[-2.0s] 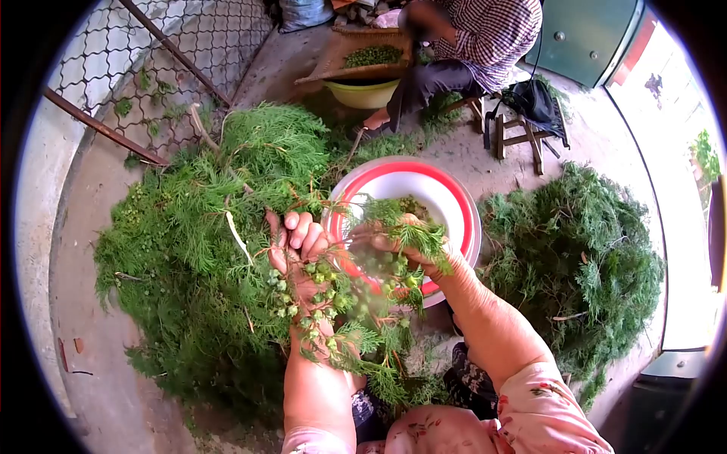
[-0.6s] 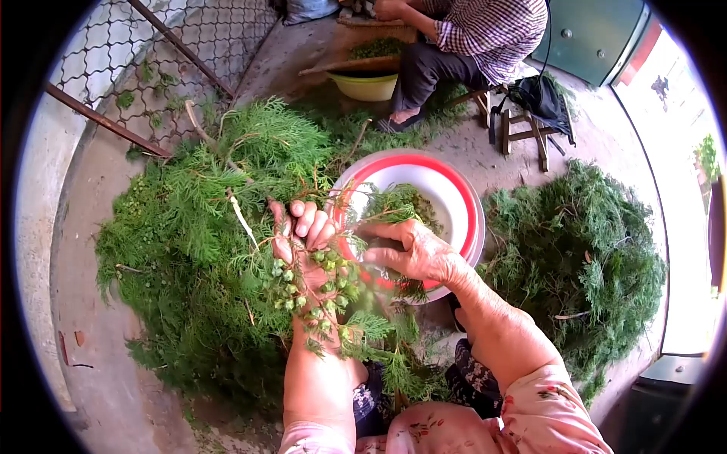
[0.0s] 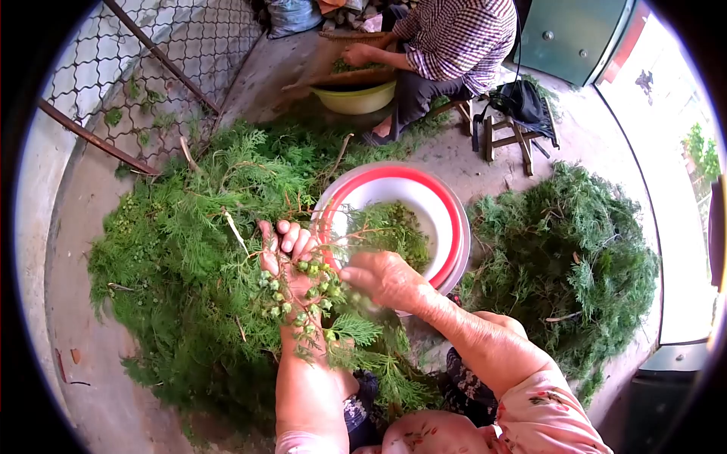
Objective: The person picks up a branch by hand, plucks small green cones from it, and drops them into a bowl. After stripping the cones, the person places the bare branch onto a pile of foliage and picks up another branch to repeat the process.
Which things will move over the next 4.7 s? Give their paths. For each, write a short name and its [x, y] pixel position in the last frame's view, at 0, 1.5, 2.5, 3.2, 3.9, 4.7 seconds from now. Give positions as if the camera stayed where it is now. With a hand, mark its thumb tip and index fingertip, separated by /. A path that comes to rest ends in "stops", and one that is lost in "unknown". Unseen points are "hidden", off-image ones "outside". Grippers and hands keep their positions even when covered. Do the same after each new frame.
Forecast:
leafy cypress branch with green cones: [290, 238] [285, 238] [282, 243] [281, 246] [268, 248] [259, 251]
left hand: [259, 221]/[281, 229] [249, 220]/[274, 224] [252, 229]/[281, 233] [241, 231]/[269, 234] [230, 237]/[253, 237] [226, 245]/[238, 244]
right hand: [343, 273]/[350, 278] [359, 261]/[353, 269] [379, 217]/[392, 225] [392, 217]/[391, 217] [371, 231]/[371, 227] [405, 203]/[401, 203]

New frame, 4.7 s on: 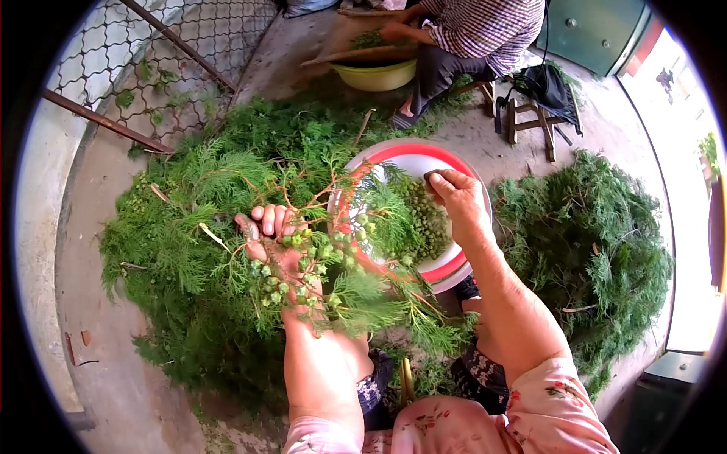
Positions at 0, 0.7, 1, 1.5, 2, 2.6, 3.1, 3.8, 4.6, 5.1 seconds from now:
leafy cypress branch with green cones: [276, 225] [270, 227] [261, 233] [265, 230] [265, 225] [273, 209] [291, 203] [277, 211] [367, 153] [344, 157]
left hand: [242, 218]/[254, 217] [221, 223]/[234, 225] [218, 232]/[226, 234] [218, 221]/[229, 225] [234, 220]/[246, 216] [268, 195]/[302, 201] [284, 210]/[308, 194] [275, 191]/[297, 198] [356, 202]/[354, 199] [360, 186]/[356, 192]
right hand: [431, 178]/[426, 179] [407, 228]/[401, 223] [423, 208]/[415, 199] [376, 269]/[378, 263] [409, 224]/[406, 234] [365, 257]/[362, 219] [363, 261]/[361, 245] [425, 204]/[420, 185] [384, 240]/[385, 222] [387, 236]/[397, 235]

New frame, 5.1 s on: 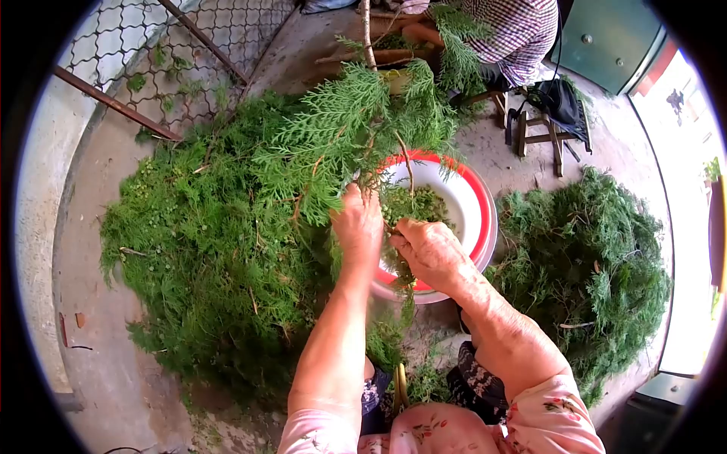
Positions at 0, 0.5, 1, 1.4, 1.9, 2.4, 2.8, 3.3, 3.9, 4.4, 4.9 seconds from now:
leafy cypress branch with green cones: [358, 159] [318, 167] [325, 169] [338, 163] [332, 169] [342, 167] [310, 175] [321, 173] [318, 179] [318, 180] [306, 186]
left hand: [372, 189]/[366, 195] [327, 177]/[327, 185] [334, 175]/[333, 192] [348, 178]/[346, 196] [344, 178]/[343, 196] [352, 180]/[351, 194] [320, 174]/[325, 193] [327, 175]/[336, 197] [328, 187]/[334, 204] [331, 184]/[338, 200] [334, 183]/[338, 210]
right hand: [396, 242]/[406, 242] [426, 240]/[436, 238] [409, 239]/[406, 220] [387, 252]/[397, 243] [406, 253]/[411, 247] [437, 221]/[423, 214] [452, 214]/[446, 199] [391, 245]/[388, 213] [373, 246]/[382, 259] [381, 276]/[378, 296] [384, 292]/[386, 314]

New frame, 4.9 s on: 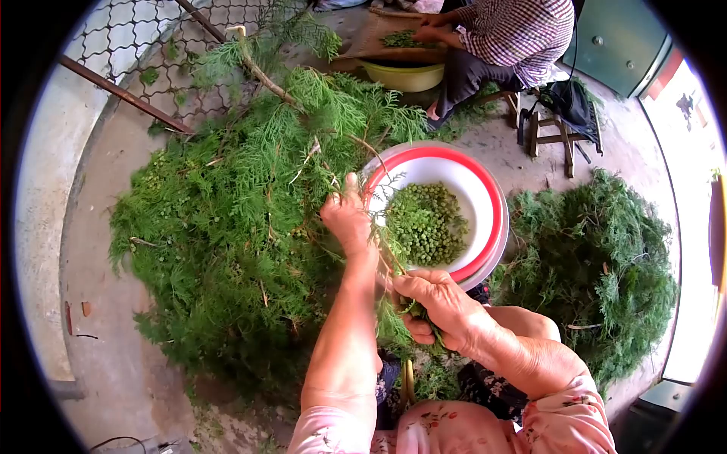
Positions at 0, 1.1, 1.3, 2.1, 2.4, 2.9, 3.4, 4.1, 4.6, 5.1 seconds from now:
leafy cypress branch with green cones: [324, 176] [296, 190] [303, 178] [322, 174] [323, 187] [324, 192] [322, 176] [320, 188] [338, 183] [339, 188]
left hand: [350, 175]/[354, 202] [301, 178]/[317, 190] [313, 173]/[329, 186] [334, 169]/[349, 178] [313, 172]/[332, 174] [302, 173]/[329, 179] [324, 170]/[346, 184] [306, 171]/[331, 176] [338, 166]/[358, 162] [336, 170]/[352, 168]
right hand: [399, 281]/[400, 303] [411, 240]/[407, 255] [425, 216]/[425, 208] [447, 212]/[445, 195] [461, 206]/[456, 194] [456, 195]/[457, 183] [450, 187]/[451, 196] [457, 195]/[456, 190] [486, 177]/[489, 168] [442, 198]/[470, 170]

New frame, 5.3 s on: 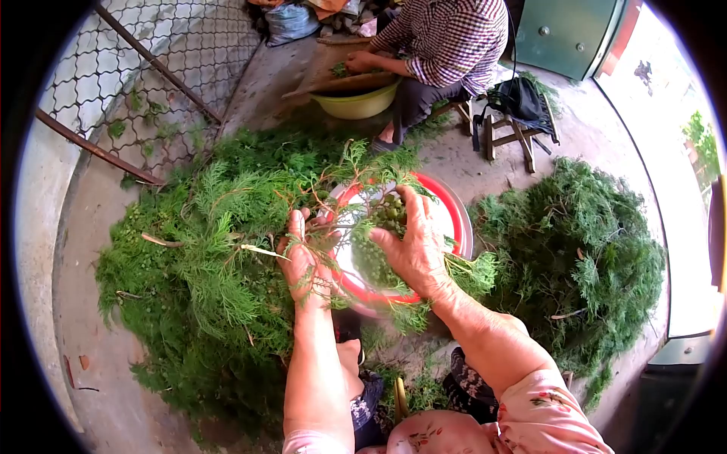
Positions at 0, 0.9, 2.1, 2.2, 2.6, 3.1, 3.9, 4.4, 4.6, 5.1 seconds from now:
leafy cypress branch with green cones: [295, 233] [300, 246] [301, 247] [301, 247] [305, 250] [310, 252] [311, 251] [301, 248] [297, 248] [302, 244]
left hand: [292, 215]/[305, 211] [301, 224]/[315, 226] [309, 224]/[324, 229] [310, 225]/[324, 228] [316, 226]/[328, 226] [327, 227]/[339, 227] [330, 230]/[341, 232] [309, 233]/[318, 236] [302, 232]/[315, 236] [300, 230]/[310, 233]
right hand: [373, 231]/[401, 190] [376, 204]/[386, 200] [372, 205]/[381, 208] [374, 200]/[382, 207] [387, 195]/[387, 207] [389, 187]/[391, 205] [402, 179]/[397, 202] [419, 178]/[420, 184] [423, 182]/[420, 183] [435, 184]/[432, 181]

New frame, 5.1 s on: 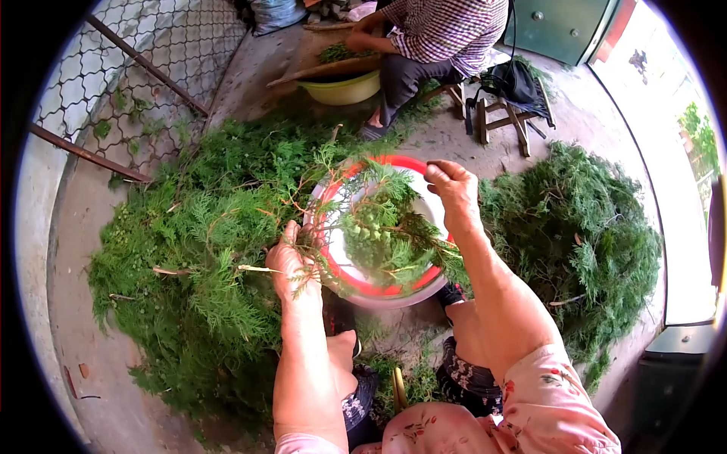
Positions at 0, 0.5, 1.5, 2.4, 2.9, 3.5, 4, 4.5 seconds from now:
leafy cypress branch with green cones: [290, 236] [282, 240] [289, 241] [285, 240] [280, 242] stops
left hand: [287, 222]/[298, 224] [283, 222]/[297, 223] [296, 222]/[303, 220] [284, 221]/[291, 220] [283, 222]/[291, 222] [266, 225]/[275, 228] [275, 225]/[284, 228] [269, 227]/[277, 228]
right hand: [428, 168]/[425, 165] [360, 245]/[355, 199] [384, 187]/[384, 180] [368, 232]/[367, 204] [378, 204]/[374, 202] [373, 234]/[380, 223] [355, 228]/[377, 215] [362, 219]/[375, 221]

